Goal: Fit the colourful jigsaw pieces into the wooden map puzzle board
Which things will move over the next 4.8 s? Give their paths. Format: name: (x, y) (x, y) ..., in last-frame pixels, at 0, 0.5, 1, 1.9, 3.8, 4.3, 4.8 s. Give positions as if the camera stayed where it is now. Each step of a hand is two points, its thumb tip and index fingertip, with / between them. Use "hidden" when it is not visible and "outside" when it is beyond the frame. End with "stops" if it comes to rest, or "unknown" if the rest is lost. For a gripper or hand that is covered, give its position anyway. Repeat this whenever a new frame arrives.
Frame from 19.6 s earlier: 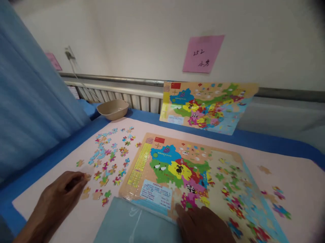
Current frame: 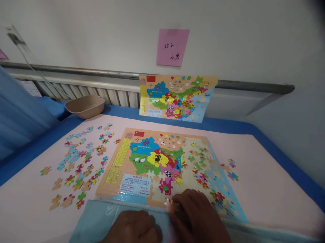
plain tan jigsaw piece: (169, 205) (169, 206) (169, 206) (169, 206) (159, 228) (160, 232) (161, 236)
right hand: (177, 209)/(172, 203) (176, 210)/(171, 202) (175, 211)/(171, 204) (174, 211)/(170, 204) (158, 215)/(165, 223) (215, 174)/(210, 175) (207, 179)/(201, 176)

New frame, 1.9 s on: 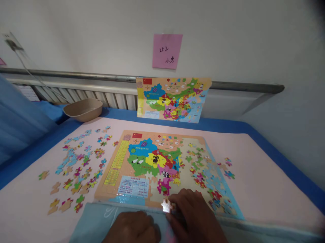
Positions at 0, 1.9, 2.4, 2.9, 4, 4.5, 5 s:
plain tan jigsaw piece: (167, 206) (157, 228) (158, 231) (159, 235) hidden hidden hidden
right hand: (172, 210)/(168, 203) (156, 215)/(163, 222) (211, 172)/(206, 174) (203, 177)/(198, 175) (235, 161)/(229, 164) (235, 164)/(229, 166) (226, 166)/(227, 169)

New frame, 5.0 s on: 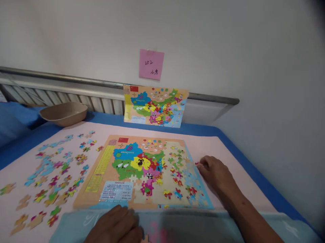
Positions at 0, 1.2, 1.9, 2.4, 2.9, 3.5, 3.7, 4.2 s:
tan jigsaw piece with pink tip: (199, 164) (173, 174) stops
right hand: (200, 164)/(200, 167) (173, 184)/(172, 183) (174, 182)/(173, 183) (173, 182)/(172, 184) (173, 184)/(173, 187) (172, 185)/(168, 185) (170, 185)/(165, 184) (169, 188)/(168, 192)

